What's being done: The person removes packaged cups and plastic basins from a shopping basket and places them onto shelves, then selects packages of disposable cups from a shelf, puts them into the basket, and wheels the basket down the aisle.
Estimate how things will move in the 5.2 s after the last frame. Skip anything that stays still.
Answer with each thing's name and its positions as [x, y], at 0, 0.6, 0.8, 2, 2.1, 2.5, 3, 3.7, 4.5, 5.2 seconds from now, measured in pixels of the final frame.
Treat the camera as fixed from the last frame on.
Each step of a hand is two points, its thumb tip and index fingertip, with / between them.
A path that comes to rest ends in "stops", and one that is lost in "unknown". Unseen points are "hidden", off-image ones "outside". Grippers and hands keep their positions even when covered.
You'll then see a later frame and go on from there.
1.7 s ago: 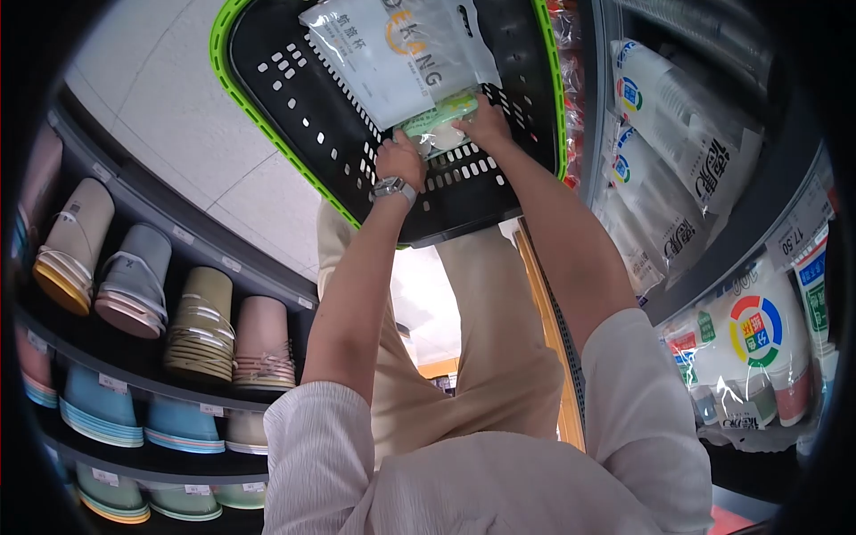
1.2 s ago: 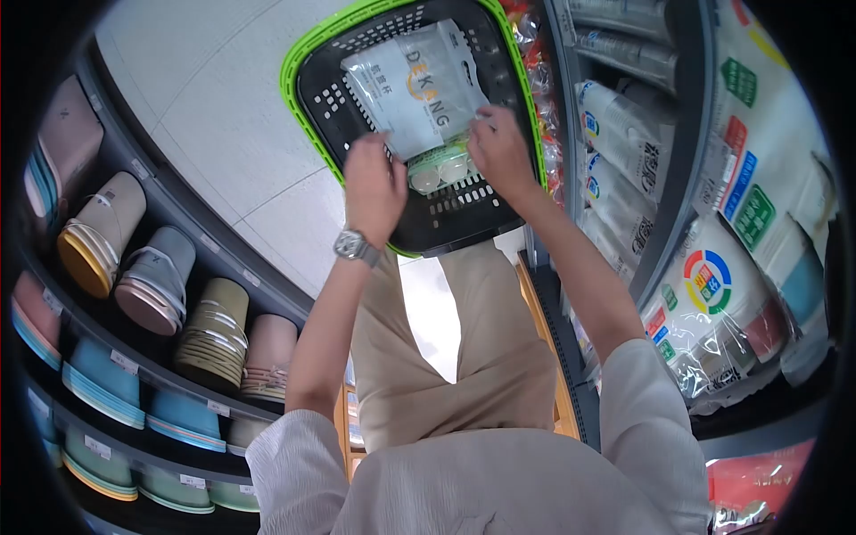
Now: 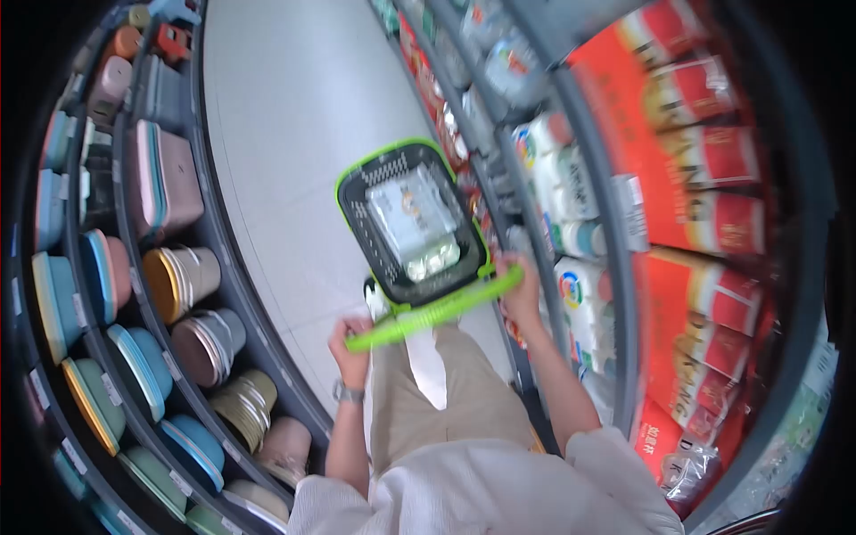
black shopping basket with green rim and handle: [412, 227] [429, 254] [424, 244] [387, 188] [380, 177] [333, 133] [289, 97] [301, 41] [325, 7] outside
green pack of disposable paper cups: [432, 259] [455, 303] [451, 293] [414, 238] [405, 225] [351, 182] [299, 144] [309, 73] [338, 24] [311, 15]
white DEKANG pack of disposable cups: [411, 213] [420, 226] [415, 218] [386, 171] [381, 164] [349, 131] [319, 102] [322, 56] [337, 29] [324, 25]
left hand: [366, 319]/[361, 328] [446, 428]/[438, 421] [444, 418]/[440, 411] [407, 367]/[404, 362] [400, 361]/[398, 358] [353, 313]/[353, 311] [307, 275]/[310, 270] [308, 194]/[308, 192] [305, 142]/[302, 142] [273, 102]/[271, 101]
right hand: [501, 264]/[503, 259] [527, 384]/[529, 377] [528, 392]/[531, 383] [495, 346]/[499, 338] [490, 340]/[494, 334] [451, 296]/[454, 289] [404, 245]/[405, 235] [392, 153]/[398, 146] [398, 83]/[397, 73] [374, 56]/[379, 38]

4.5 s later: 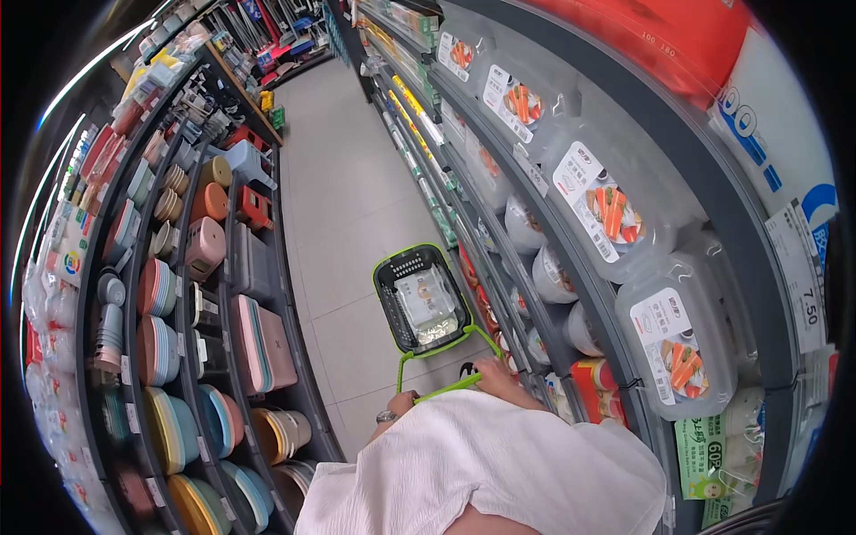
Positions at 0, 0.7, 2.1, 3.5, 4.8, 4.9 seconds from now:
black shopping basket with green rim and handle: [421, 301] [407, 294] [366, 282] [372, 287] [338, 269] [339, 265]
green pack of disposable paper cups: [436, 328] [420, 322] [366, 312] [376, 319] [344, 297] [345, 292]
white DEKANG pack of disposable cups: [424, 296] [408, 289] [366, 279] [372, 285] [338, 267] [340, 262]
left hand: [421, 404]/[417, 400] [402, 382]/[397, 376] [347, 359]/[346, 361] [360, 380]/[361, 380] [333, 356]/[335, 356] [331, 352]/[333, 352]
right hand: [478, 379]/[477, 371] [463, 360]/[465, 347] [413, 353]/[419, 350] [429, 373]/[437, 370] [387, 345]/[395, 335] [385, 341]/[391, 333]

